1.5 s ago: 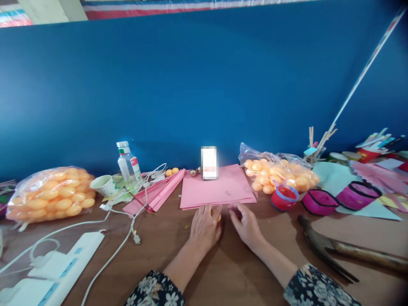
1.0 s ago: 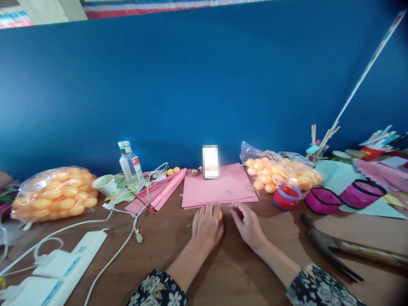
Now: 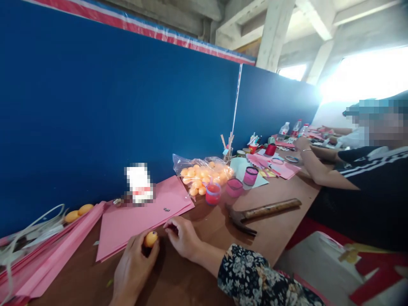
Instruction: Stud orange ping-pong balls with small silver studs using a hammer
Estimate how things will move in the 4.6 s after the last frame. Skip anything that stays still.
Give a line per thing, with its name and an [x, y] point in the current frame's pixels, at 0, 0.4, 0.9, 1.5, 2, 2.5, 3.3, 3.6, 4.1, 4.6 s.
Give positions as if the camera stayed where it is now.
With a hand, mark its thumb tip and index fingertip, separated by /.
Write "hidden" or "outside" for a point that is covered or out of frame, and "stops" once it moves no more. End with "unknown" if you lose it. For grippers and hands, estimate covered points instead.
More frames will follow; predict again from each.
left hand: [156, 241]/[151, 232] [156, 240]/[150, 231] [152, 236]/[148, 226] [151, 237]/[149, 224] [145, 236]/[147, 226] [147, 235]/[152, 227] [150, 237]/[152, 223] stops
right hand: [170, 230]/[165, 230] [168, 232]/[163, 231] [166, 230]/[161, 232] [164, 229]/[165, 228] [164, 229]/[165, 228] [161, 233]/[163, 234] [160, 232]/[163, 236] stops

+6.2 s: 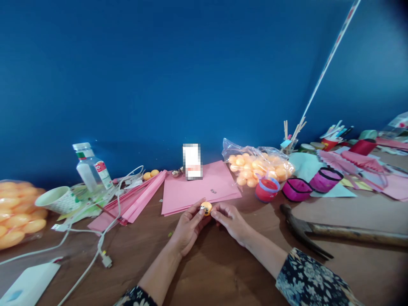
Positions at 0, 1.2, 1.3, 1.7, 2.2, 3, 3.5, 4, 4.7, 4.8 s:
left hand: [204, 210]/[205, 199] [204, 210]/[205, 199] [203, 210]/[204, 198] [204, 211]/[205, 200] [205, 211]/[205, 198] [205, 213]/[206, 200] [205, 210]/[206, 199] [206, 210]/[209, 203] [205, 212]/[208, 206] [205, 213]/[209, 207]
right hand: [212, 212]/[212, 216] [212, 212]/[212, 217] [212, 213]/[213, 217] [211, 212]/[212, 217] [212, 213]/[212, 216] [212, 213]/[213, 217] [214, 207]/[214, 211] stops

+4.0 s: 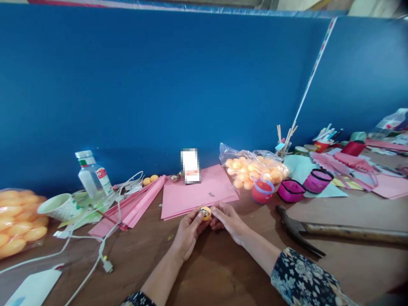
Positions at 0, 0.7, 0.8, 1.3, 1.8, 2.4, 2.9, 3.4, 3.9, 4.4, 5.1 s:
left hand: [204, 213]/[207, 205] [203, 215]/[206, 209] [203, 216]/[206, 210] [198, 211]/[200, 207] [196, 209]/[200, 209] [197, 210]/[201, 209] [198, 211]/[200, 206] [198, 212]/[198, 201] stops
right hand: [211, 208]/[212, 213] [211, 210]/[210, 210] [211, 211]/[210, 211] [218, 201]/[216, 202] [214, 195]/[213, 196] [213, 201]/[211, 204] [210, 208]/[209, 211] [210, 210]/[209, 212] [209, 212]/[208, 213] stops

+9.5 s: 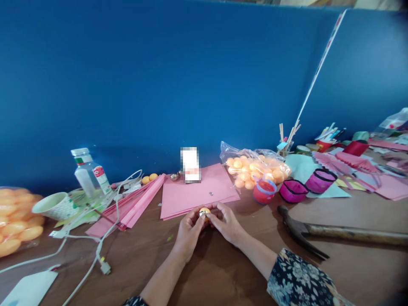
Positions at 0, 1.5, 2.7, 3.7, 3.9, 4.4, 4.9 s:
small silver stud: [210, 194] [210, 194] [210, 194] hidden hidden [209, 206] [211, 208]
right hand: [207, 215]/[206, 210] [215, 203]/[210, 210] [220, 204]/[216, 201] [213, 194]/[213, 191] [214, 193]/[213, 192] [213, 204]/[212, 206] [213, 209]/[214, 212]

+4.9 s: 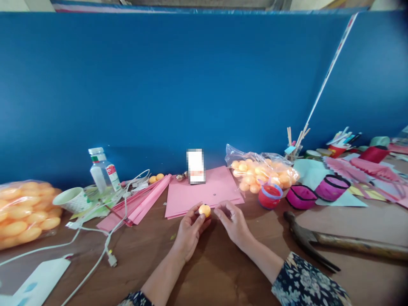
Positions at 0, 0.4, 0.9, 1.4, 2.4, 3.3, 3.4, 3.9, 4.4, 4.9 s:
right hand: [216, 210]/[217, 213] [214, 213]/[212, 212] [213, 214]/[212, 215] [212, 214]/[212, 219] stops

